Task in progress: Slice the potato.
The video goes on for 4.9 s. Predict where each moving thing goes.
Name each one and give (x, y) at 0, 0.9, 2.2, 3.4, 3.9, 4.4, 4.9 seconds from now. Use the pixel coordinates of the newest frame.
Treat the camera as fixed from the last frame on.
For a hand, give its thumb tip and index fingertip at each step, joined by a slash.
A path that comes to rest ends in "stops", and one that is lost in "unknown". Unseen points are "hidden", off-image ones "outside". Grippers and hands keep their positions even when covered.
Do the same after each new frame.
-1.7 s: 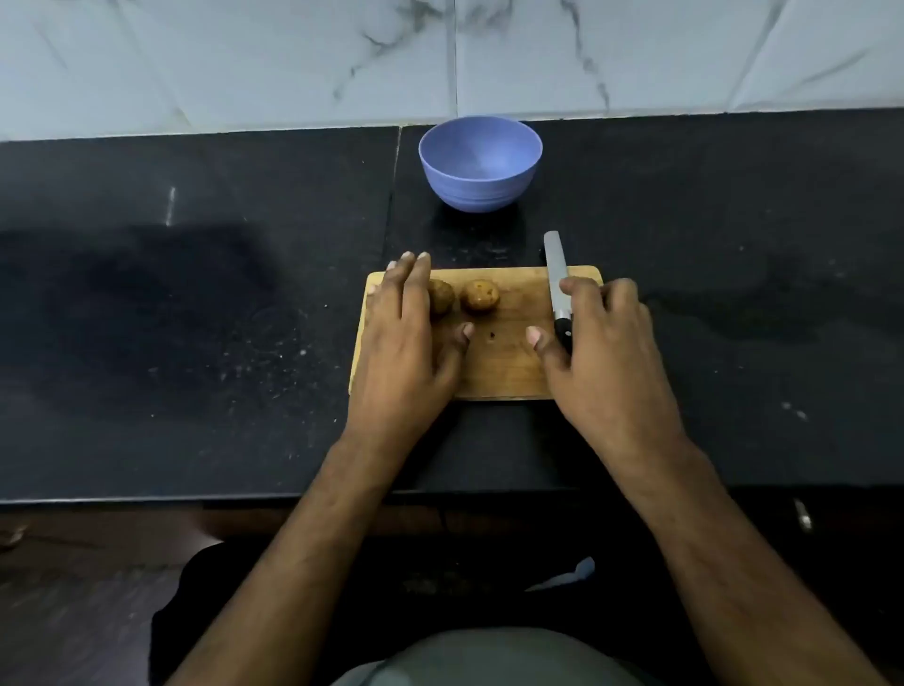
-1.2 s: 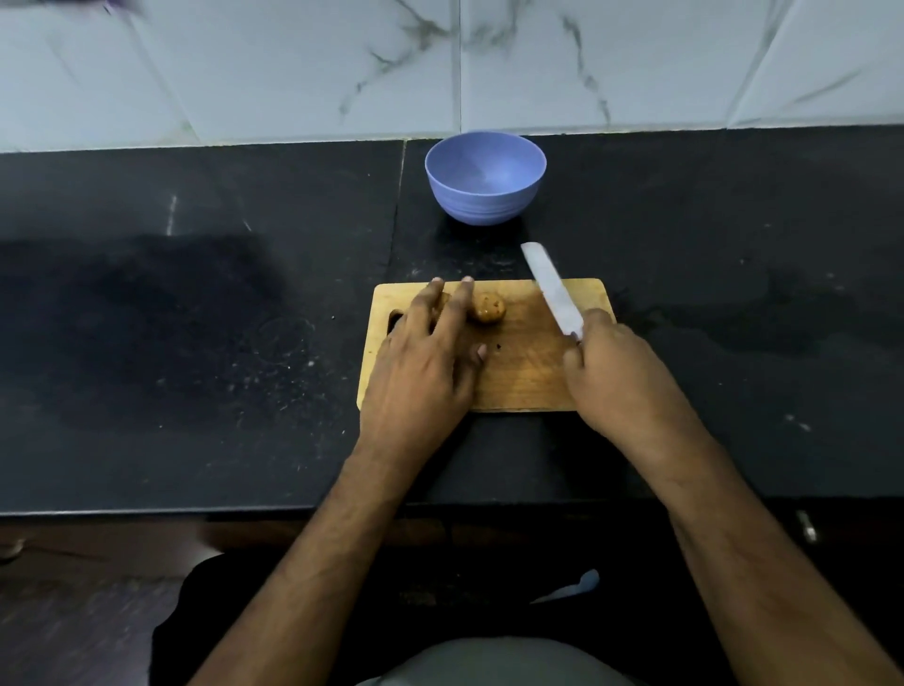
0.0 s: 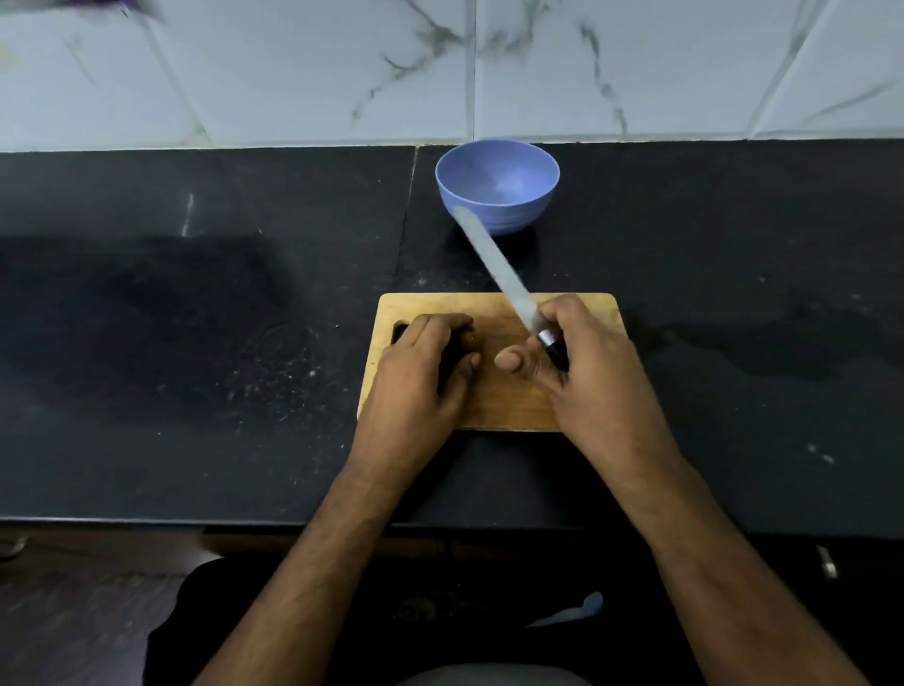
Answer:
kitchen knife with black handle: (534, 320) (544, 393) (543, 429) (546, 430) (546, 438) (526, 423) (565, 430)
small brown potato: (466, 339) (477, 354) (475, 348) (493, 371) (488, 377) (489, 373) (477, 370)
small brown potato: (537, 344) (561, 322) stops
left hand: (476, 352)/(471, 320) (491, 370)/(486, 349) (475, 358)/(471, 340) (489, 381)/(492, 371) (488, 378)/(491, 371) (485, 375)/(487, 359) (479, 378)/(490, 342)
right hand: (493, 346)/(531, 328) (537, 398)/(540, 413) (548, 438)/(548, 451) (546, 442)/(543, 457) (543, 457)/(545, 459) (537, 456)/(534, 448) (563, 434)/(574, 483)

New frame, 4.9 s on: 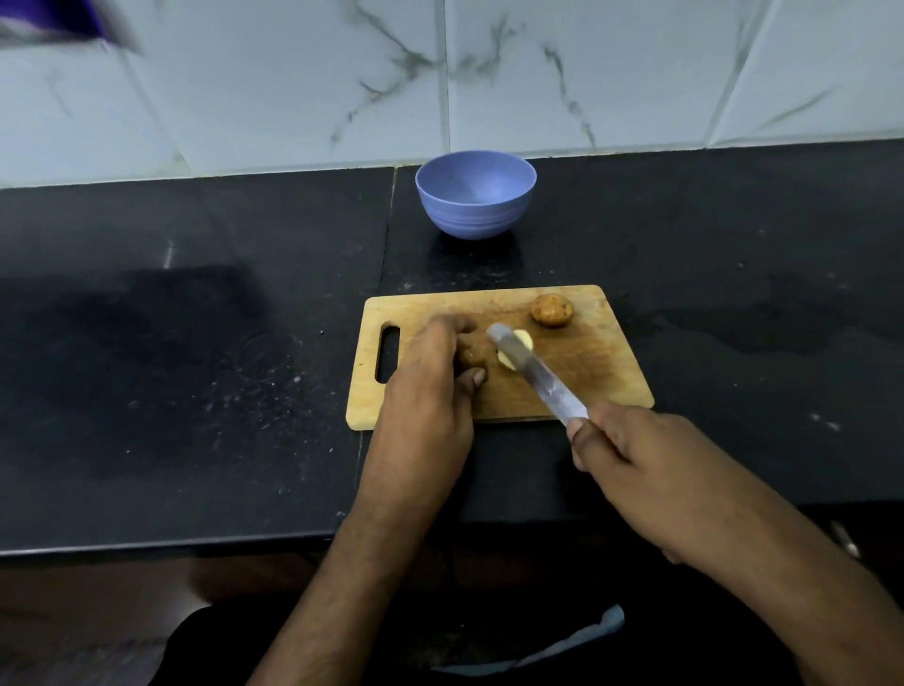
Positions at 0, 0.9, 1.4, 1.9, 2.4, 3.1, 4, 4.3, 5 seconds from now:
kitchen knife with black handle: (566, 406) (543, 413) (539, 413) (496, 372) (504, 390) (541, 396) (536, 404) (535, 411) (520, 402)
left hand: (473, 365)/(481, 325) (478, 371)/(478, 363) unknown
right hand: (564, 410)/(581, 460) (538, 409)/(539, 428) (541, 418)/(549, 447) (506, 393)/(500, 381) (524, 424)/(512, 409) (540, 398)/(547, 427) (535, 405)/(531, 418) (531, 411)/(529, 418) (511, 407)/(514, 424)

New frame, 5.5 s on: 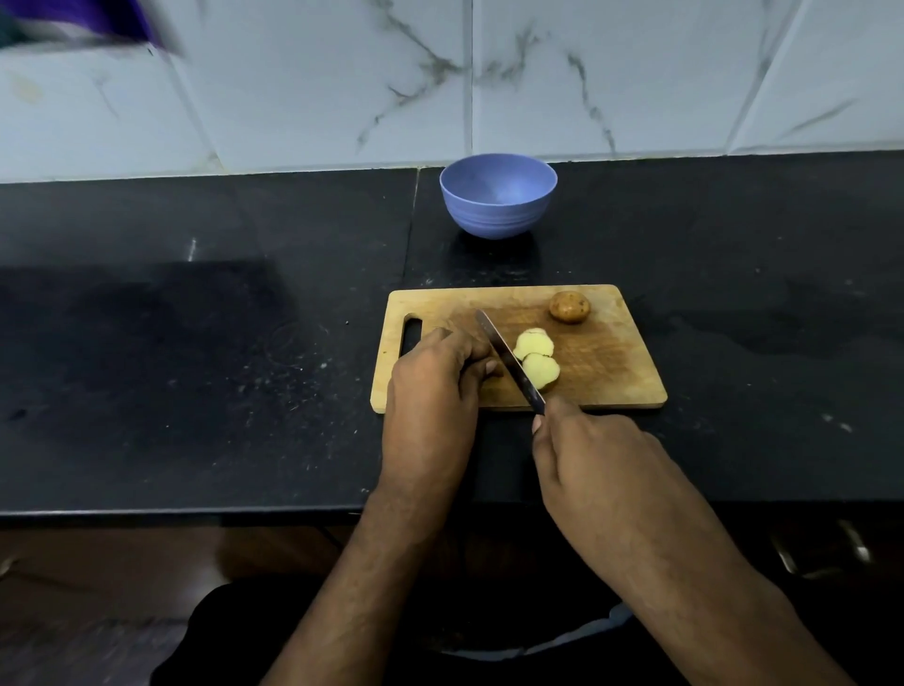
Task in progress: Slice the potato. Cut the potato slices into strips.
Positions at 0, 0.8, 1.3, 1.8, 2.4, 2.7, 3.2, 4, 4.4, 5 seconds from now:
kitchen knife with black handle: (534, 397) (515, 391) (506, 375) (509, 380) (563, 402) (571, 397) (568, 405) (550, 415) (551, 410) (556, 403)
right hand: (526, 403)/(527, 413) (522, 415)/(534, 426) (516, 405)/(522, 411) (531, 418)/(530, 410) (558, 407)/(561, 440) (566, 401)/(567, 427) (557, 406)/(559, 424) (546, 418)/(550, 432) (557, 422)/(557, 429) (556, 411)/(571, 446)

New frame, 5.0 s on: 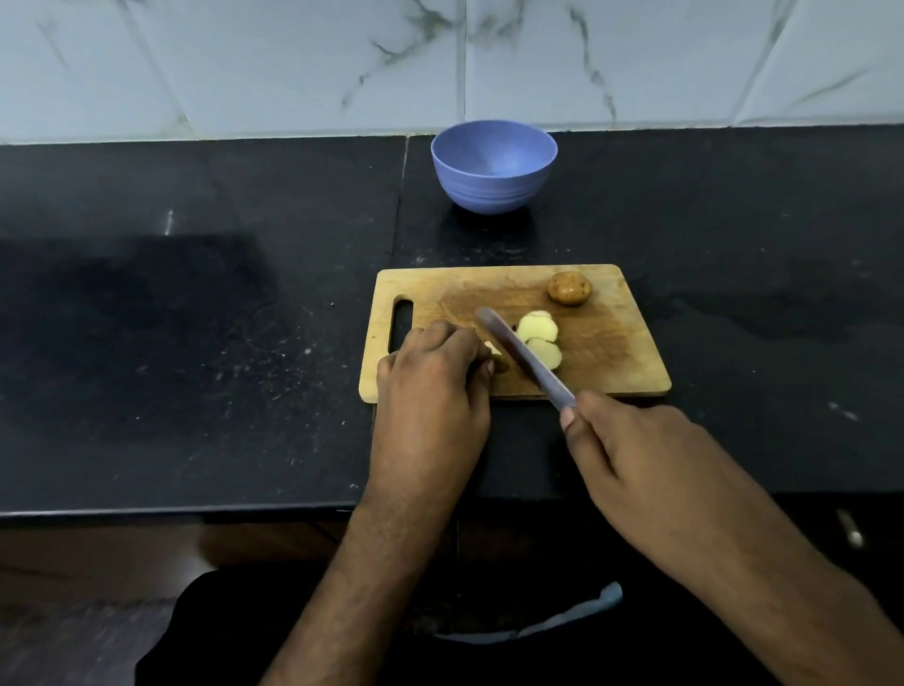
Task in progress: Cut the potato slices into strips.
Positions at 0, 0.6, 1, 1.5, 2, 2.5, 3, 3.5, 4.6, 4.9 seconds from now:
kitchen knife with black handle: (558, 395) (538, 393) (551, 363) (552, 405) (525, 382) (545, 379) (561, 388) (554, 397) (510, 412) (499, 383)
small brown potato: (492, 355) (487, 364) (492, 356) (488, 356) (481, 353) (486, 352) (497, 351) (467, 352) (448, 357) (447, 357)
left hand: (488, 361)/(491, 358) (478, 358)/(490, 357) (484, 362)/(484, 367) (476, 363)/(484, 362) (473, 350)/(476, 343) (485, 367)/(503, 309) (505, 385)/(527, 335) (472, 359)/(450, 314) (450, 344)/(452, 344) (444, 348)/(446, 348)
right hand: (558, 403)/(574, 440) (540, 405)/(553, 436) (543, 373)/(554, 417) (558, 410)/(570, 433) (528, 386)/(541, 411) (541, 381)/(550, 398) (551, 390)/(564, 388) (540, 409)/(551, 430) (506, 429)/(510, 436) (497, 382)/(513, 417)

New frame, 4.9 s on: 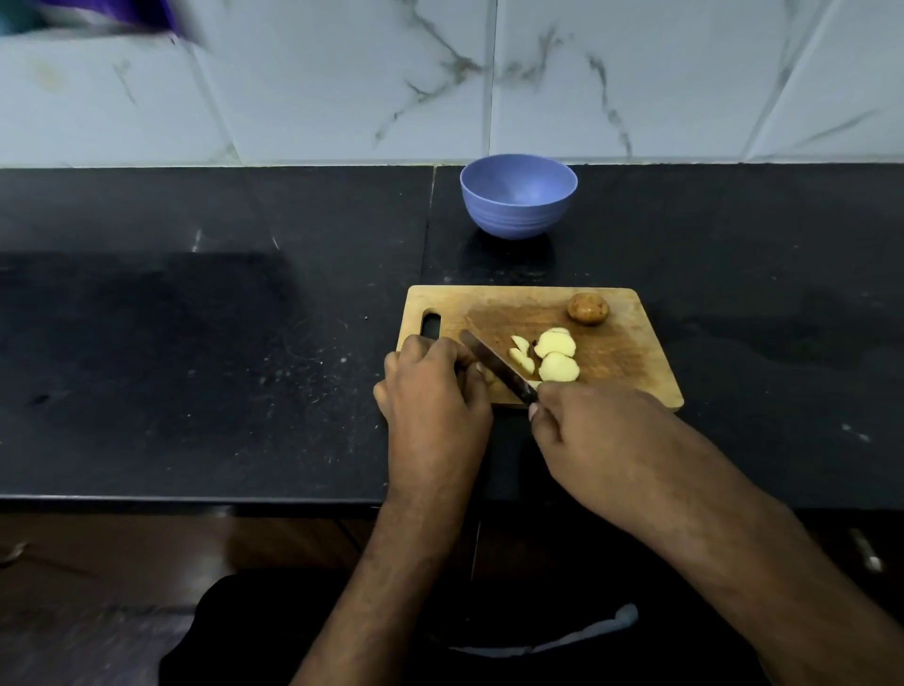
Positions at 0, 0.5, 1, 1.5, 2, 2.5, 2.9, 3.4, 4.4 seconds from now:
kitchen knife with black handle: (525, 392) (556, 416) (553, 436) (602, 440) (610, 428) (584, 446) (553, 418) (583, 400) (588, 396)
small brown potato: (475, 369) (471, 365) (480, 364) (489, 363) (514, 375) (496, 379) (494, 378) (510, 370) (516, 360)
left hand: (472, 360)/(473, 360) (479, 352)/(471, 345) (500, 374)/(522, 382) (496, 369)/(492, 330) (529, 384)/(526, 365) (508, 384)/(515, 372) (505, 382)/(497, 368) (497, 363)/(505, 355) (520, 352)/(511, 349)
right hand: (524, 392)/(538, 425) (548, 419)/(561, 446) (537, 431)/(550, 431) (583, 436)/(625, 474) (593, 424)/(636, 467) (565, 447)/(585, 475) (561, 434)/(562, 442) (574, 403)/(584, 432) (582, 397)/(611, 440)

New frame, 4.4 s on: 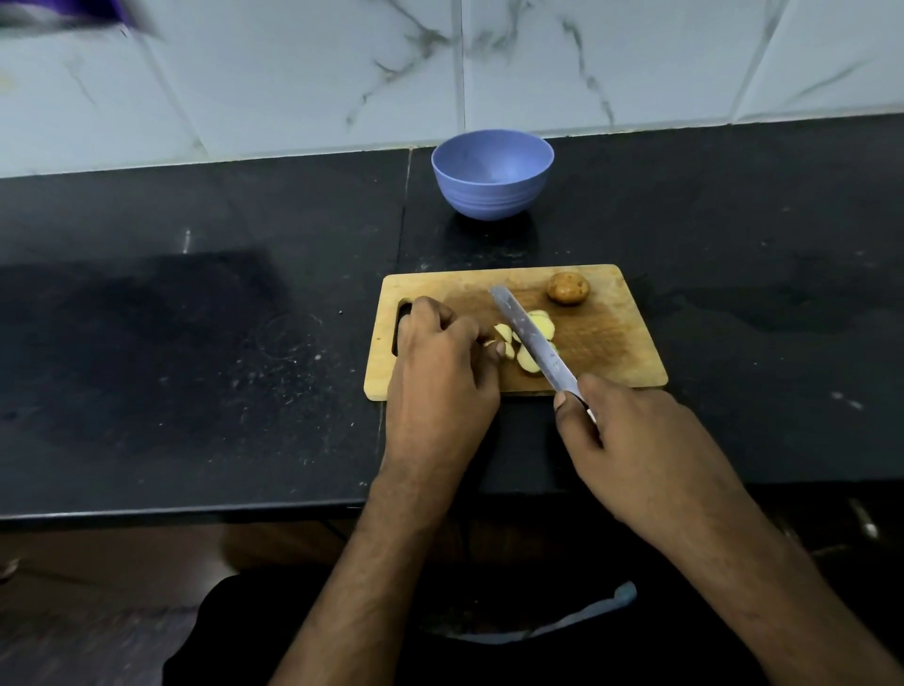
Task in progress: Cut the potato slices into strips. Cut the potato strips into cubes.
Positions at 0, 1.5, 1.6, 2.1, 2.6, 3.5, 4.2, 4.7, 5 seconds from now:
kitchen knife with black handle: (564, 380) (551, 409) (537, 397) (566, 378) (569, 376) (555, 409) (571, 363) (589, 360) (598, 357)
small brown potato: (493, 347) (479, 357) (474, 356) (476, 347) (500, 336) (488, 344) (480, 345) hidden hidden
round potato slice: (534, 358) (534, 358) (534, 358) (534, 358) (534, 358) (534, 358) (534, 358) (548, 333) (551, 335)
left hand: (496, 339)/(487, 336) (488, 354)/(482, 349) (483, 354)/(477, 350) (499, 334)/(481, 321) (503, 327)/(497, 311) (488, 341)/(489, 319) (510, 348)/(492, 321) (556, 340)/(538, 323) (549, 346)/(535, 330)
right hand: (557, 382)/(588, 425) (550, 409)/(554, 425) (541, 399)/(546, 412) (562, 382)/(585, 424) (566, 382)/(586, 420) (549, 412)/(555, 430) (567, 372)/(574, 417) (581, 365)/(586, 414) (592, 364)/(596, 415)

